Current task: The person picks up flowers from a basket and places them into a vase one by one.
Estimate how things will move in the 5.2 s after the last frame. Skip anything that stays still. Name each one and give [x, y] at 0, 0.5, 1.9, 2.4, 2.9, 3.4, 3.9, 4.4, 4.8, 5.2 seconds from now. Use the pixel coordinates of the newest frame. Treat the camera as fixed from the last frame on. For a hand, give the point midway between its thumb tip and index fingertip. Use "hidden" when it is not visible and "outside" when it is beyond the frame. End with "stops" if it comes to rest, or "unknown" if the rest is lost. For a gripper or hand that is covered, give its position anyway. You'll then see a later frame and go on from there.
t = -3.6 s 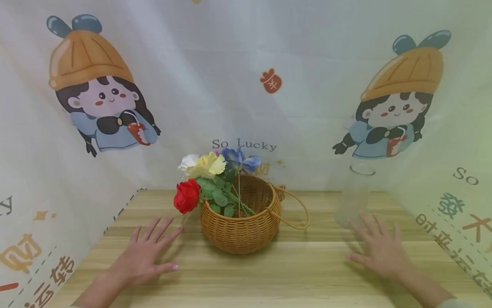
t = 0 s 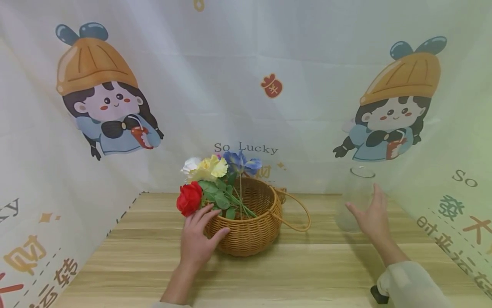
frosted glass vase: [355, 198] [355, 199] [347, 202] [342, 204] [336, 208] [331, 210] [327, 212] stops
right hand: [348, 190] [349, 188] [343, 191] [337, 193] [332, 196] [328, 198] [325, 200] [323, 200] [322, 201] [329, 197]

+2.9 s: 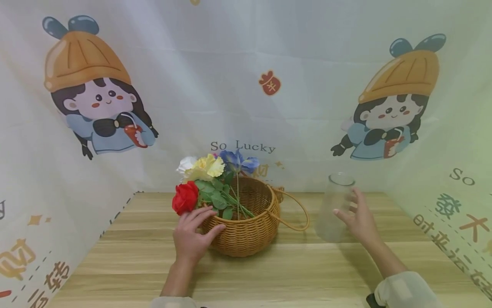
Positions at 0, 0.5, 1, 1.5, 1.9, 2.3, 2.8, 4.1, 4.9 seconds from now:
frosted glass vase: [334, 207] [330, 210] [326, 212] stops
right hand: [331, 195] [326, 197] [323, 199] [321, 199] [321, 200] [327, 196] [328, 193] [263, 176] [244, 163]

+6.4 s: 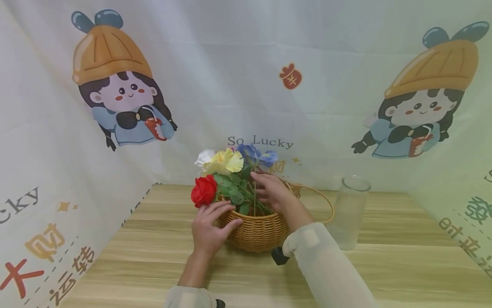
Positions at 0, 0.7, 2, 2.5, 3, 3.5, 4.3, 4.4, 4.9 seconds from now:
blue iris flower: [258, 157] [257, 148] [273, 134] [298, 122] [332, 107] [365, 90] [400, 72] [399, 74] [383, 94]
right hand: [247, 173] [247, 173] [259, 163] [279, 153] [304, 142] [331, 129] [364, 117] [363, 118] [357, 134]

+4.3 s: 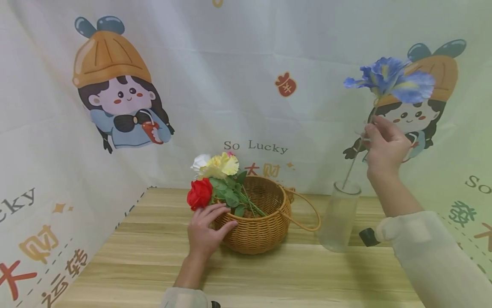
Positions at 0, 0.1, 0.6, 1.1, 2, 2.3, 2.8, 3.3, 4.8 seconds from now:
blue iris flower: [387, 82] [386, 84] [371, 102] [364, 119] [339, 160] stops
right hand: [354, 123] [353, 125] [348, 139] [345, 148] [339, 168] [337, 171] [325, 176] [309, 177] [252, 168]

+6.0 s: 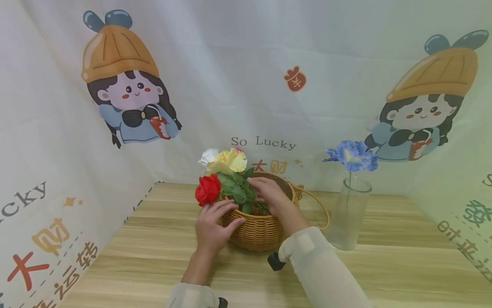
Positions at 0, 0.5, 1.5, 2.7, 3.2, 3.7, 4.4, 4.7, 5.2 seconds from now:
pink rose: [238, 150] [233, 148] [254, 138] [252, 133] [252, 131] [255, 130] [267, 126] [274, 122] [290, 114]
right hand: [243, 177] [244, 176] [247, 173] [248, 175] [247, 174] [249, 172] [255, 170] [260, 168] [274, 161]

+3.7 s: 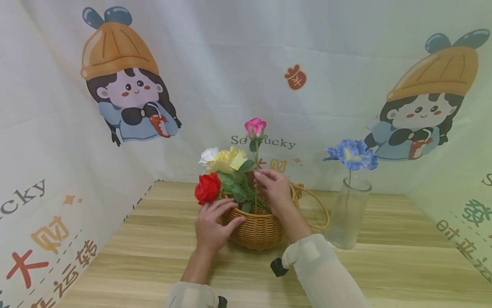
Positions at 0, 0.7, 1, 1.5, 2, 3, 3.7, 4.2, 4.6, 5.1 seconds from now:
pink rose: [255, 128] [267, 125] [274, 121] [290, 112] [321, 99] [378, 84] [414, 70] [388, 95] [382, 112] [365, 125]
right hand: [249, 171] [255, 169] [260, 167] [274, 160] [292, 152] [338, 142] [362, 132] [352, 148] [347, 160] [343, 170]

